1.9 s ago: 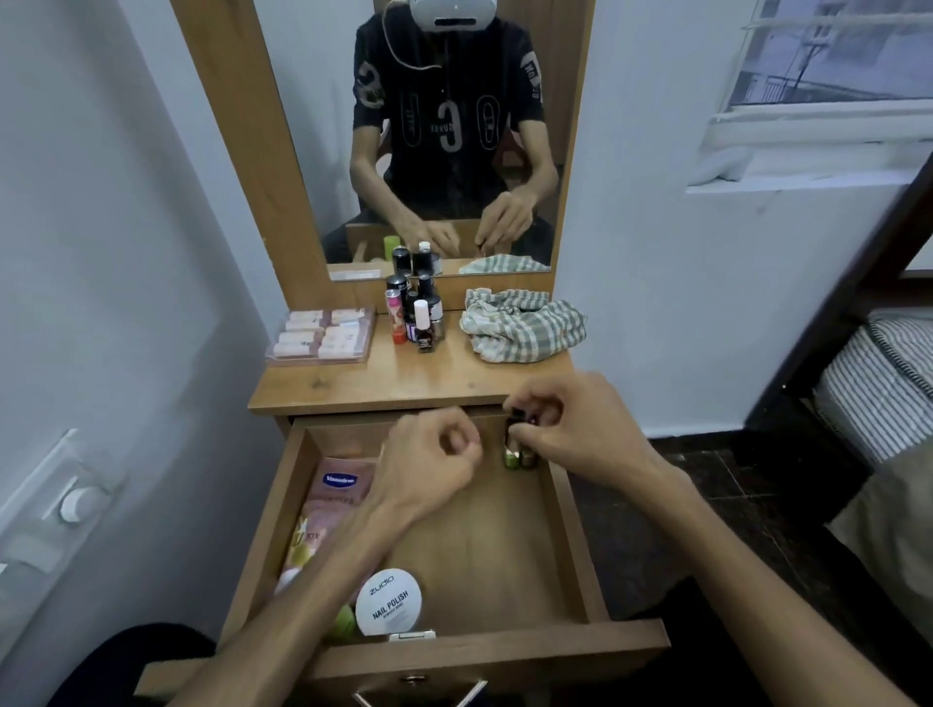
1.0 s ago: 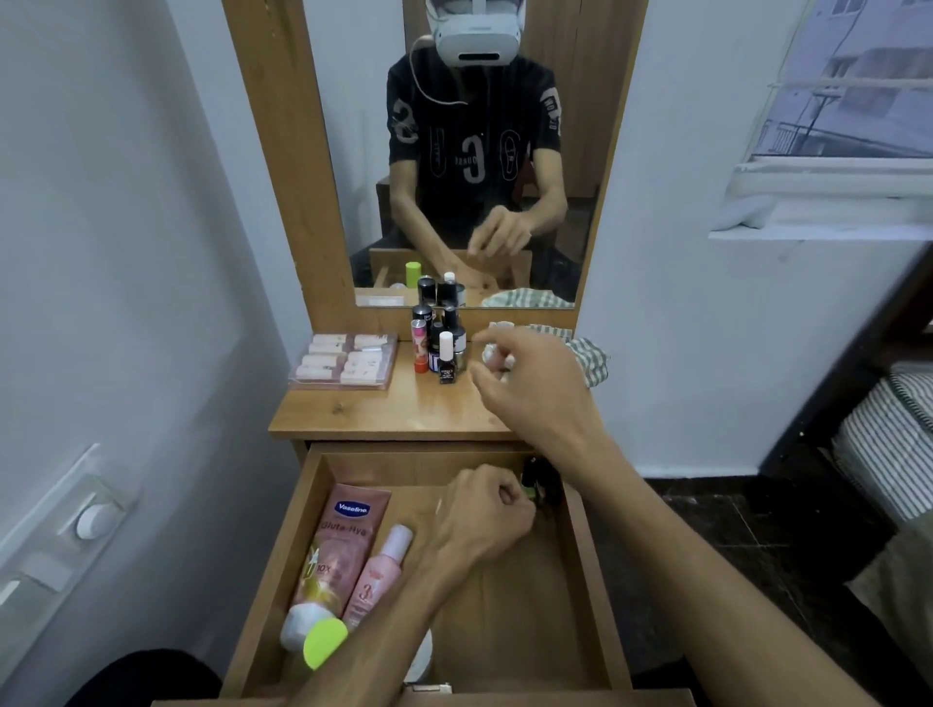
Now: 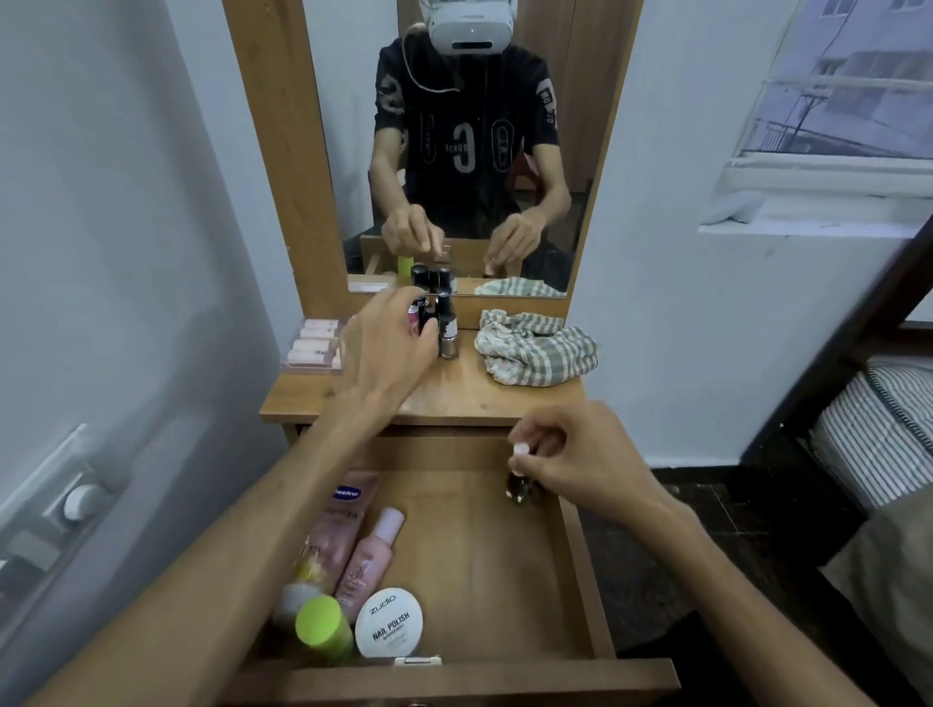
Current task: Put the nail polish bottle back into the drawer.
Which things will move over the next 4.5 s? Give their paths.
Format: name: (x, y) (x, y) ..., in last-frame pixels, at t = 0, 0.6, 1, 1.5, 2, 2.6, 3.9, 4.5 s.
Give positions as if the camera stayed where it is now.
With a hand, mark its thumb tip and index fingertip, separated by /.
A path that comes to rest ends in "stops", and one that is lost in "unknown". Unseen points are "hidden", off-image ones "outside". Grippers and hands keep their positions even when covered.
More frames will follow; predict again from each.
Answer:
dark nail polish bottle with white cap: (518, 474) (544, 499) stops
dark nail polish bottle with black cap: (424, 316) (440, 323) (445, 329) (523, 500) (524, 496) (519, 491) stops
pink lip balm tube with orange end: (413, 315) (413, 315) (413, 315) (413, 315) (413, 315) (414, 317) (526, 502) (527, 502)
beige nail polish bottle with dark cap: (448, 334) (448, 334) (448, 334) (448, 334) (448, 334) (446, 318) (544, 512) (541, 525)
left hand: (428, 315)/(426, 295) (445, 324)/(436, 314) (453, 325)/(448, 319) (522, 486)/(525, 476) (533, 488)/(528, 463) (430, 317)/(412, 300) (533, 511)/(532, 494) (540, 516)/(528, 474)
right hand: (518, 459)/(517, 452) (553, 490)/(531, 495) (547, 492)/(526, 491) (546, 496)/(529, 475) (549, 491)/(537, 463) (434, 316)/(454, 324) (532, 518)/(534, 500) (534, 490)/(531, 457)

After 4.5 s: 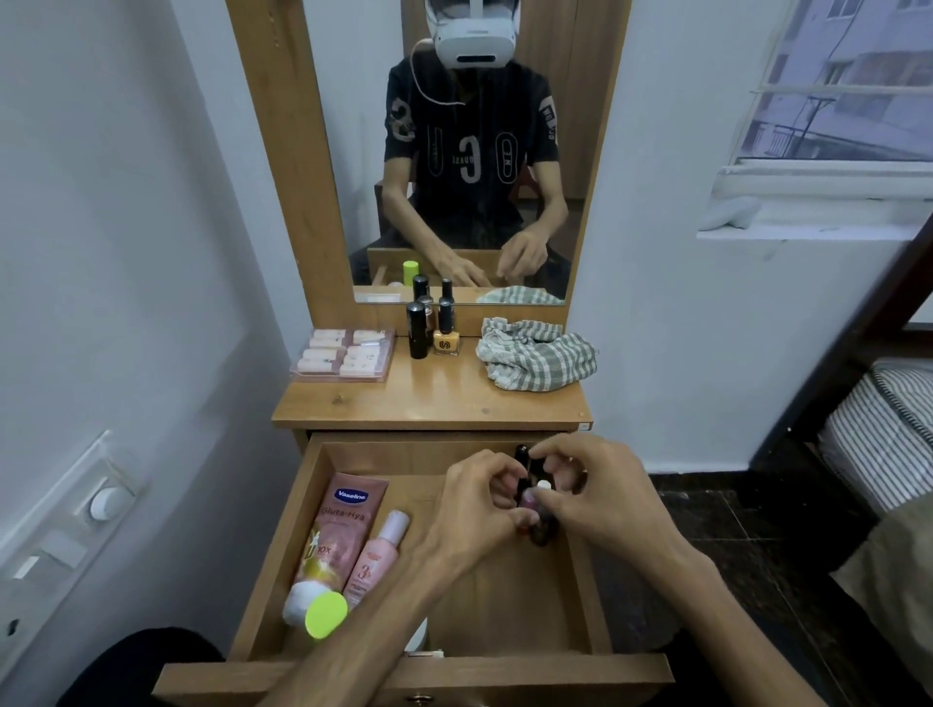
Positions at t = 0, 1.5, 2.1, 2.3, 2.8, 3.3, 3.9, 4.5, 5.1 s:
black cylindrical cosmetic tube: (417, 331) (450, 438) (486, 471) (488, 483) (501, 485) stops
orange nail polish bottle with black cap: (446, 329) (490, 453) (503, 470) (502, 465) (504, 459) (504, 459) (504, 459) (504, 459) hidden
nail polish bottle with shiny copper cap: hidden (426, 322) (426, 322) (426, 322) (426, 322) (426, 322) (424, 310) (448, 358) (471, 463)
nail polish bottle with grey cap: hidden (447, 321) (447, 321) (447, 321) (447, 321) (447, 321) (444, 310) (477, 362) (491, 487)
left hand: (539, 516)/(527, 476) (458, 454)/(459, 434) (489, 479)/(486, 463) (488, 484)/(485, 466) (503, 491)/(502, 467) (513, 490)/(501, 451) (432, 319)/(421, 300) (461, 350)/(447, 337) (472, 465)/(475, 450)
right hand: (532, 490)/(529, 458) (492, 427)/(498, 424) (492, 448)/(502, 444) (491, 449)/(498, 441) (527, 442)/(514, 431) (482, 343)/(479, 326) (441, 313)/(451, 308) (476, 355)/(479, 341) (484, 485)/(483, 471)

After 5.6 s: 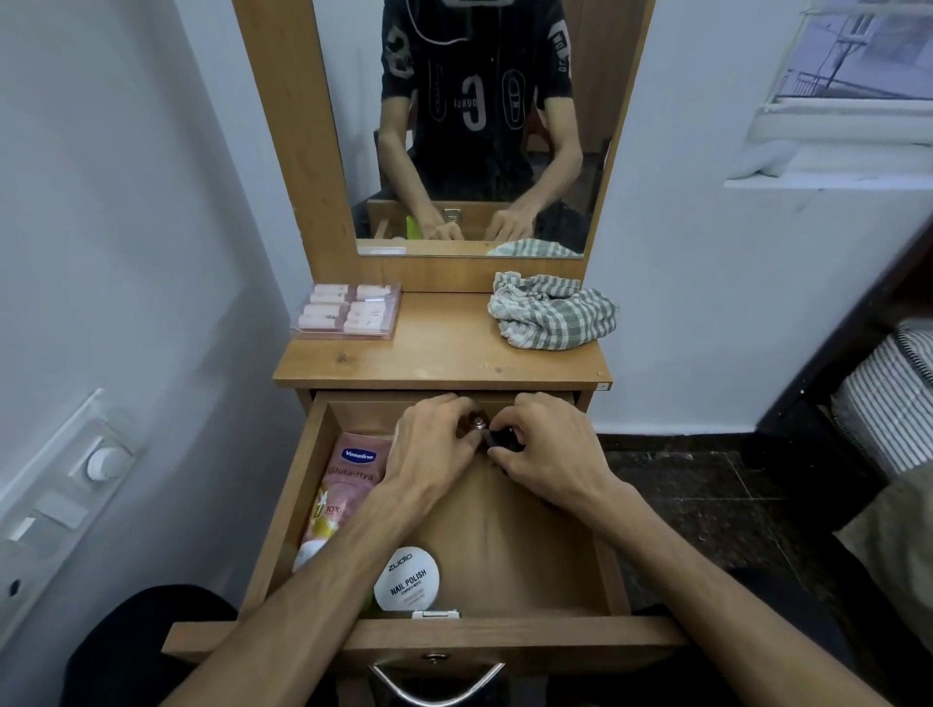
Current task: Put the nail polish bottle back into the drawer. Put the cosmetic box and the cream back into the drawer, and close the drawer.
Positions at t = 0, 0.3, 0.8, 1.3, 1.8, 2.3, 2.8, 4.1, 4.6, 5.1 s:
clear cosmetic box with pink contents: (348, 311) (348, 311) (348, 311) (348, 311) (349, 318) (389, 363) (455, 488) (456, 515) (458, 515) (455, 505)
left hand: (480, 430)/(481, 413) (471, 441)/(485, 413) (456, 441)/(480, 415) (379, 337)/(390, 334) (316, 322)/(309, 312) (348, 358)/(328, 343) (396, 455)/(404, 453) (388, 477)/(414, 476) (446, 551)/(463, 464) (437, 534)/(467, 476)
right hand: (486, 439)/(488, 428) (486, 434)/(490, 418) (489, 439)/(495, 419) (431, 339)/(428, 314) (386, 364)/(391, 331) (427, 384)/(413, 356) (481, 503)/(464, 472) (496, 551)/(468, 516) (490, 548)/(463, 507) (445, 580)/(404, 553)

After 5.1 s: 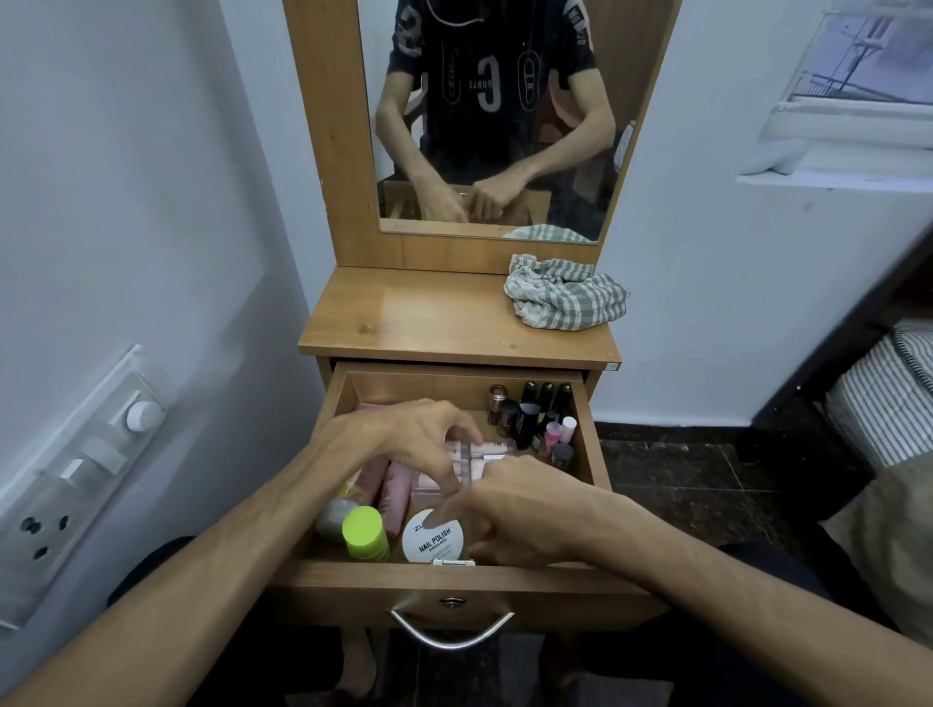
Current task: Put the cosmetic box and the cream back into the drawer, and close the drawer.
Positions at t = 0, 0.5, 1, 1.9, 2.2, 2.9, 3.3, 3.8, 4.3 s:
clear cosmetic box with pink contents: (469, 469) (464, 464) (470, 466) (470, 517) (468, 523) (468, 523) (468, 523) hidden hidden
round white Zudio jar: (433, 538) (438, 538) (482, 534) (490, 421) (462, 434) (462, 438) (462, 438) hidden hidden
wooden drawer with metal handle: (458, 481) (458, 481) (458, 481) (458, 481) (458, 481) (451, 482) (457, 446) (459, 389) (459, 381)
left hand: (451, 495)/(479, 446) (454, 484)/(477, 440) (472, 482)/(481, 440) (456, 526)/(471, 467) (410, 438)/(432, 426) (419, 625)/(473, 457) (427, 530)/(456, 371) (436, 397)/(433, 331) (426, 385)/(433, 342)
right hand: (461, 535)/(422, 509) (465, 529)/(450, 501) (507, 530)/(454, 491) (483, 444)/(496, 399) (458, 444)/(477, 417) (486, 624)/(447, 470) (492, 531)/(468, 387) (499, 411)/(484, 338) (492, 396)/(487, 347)

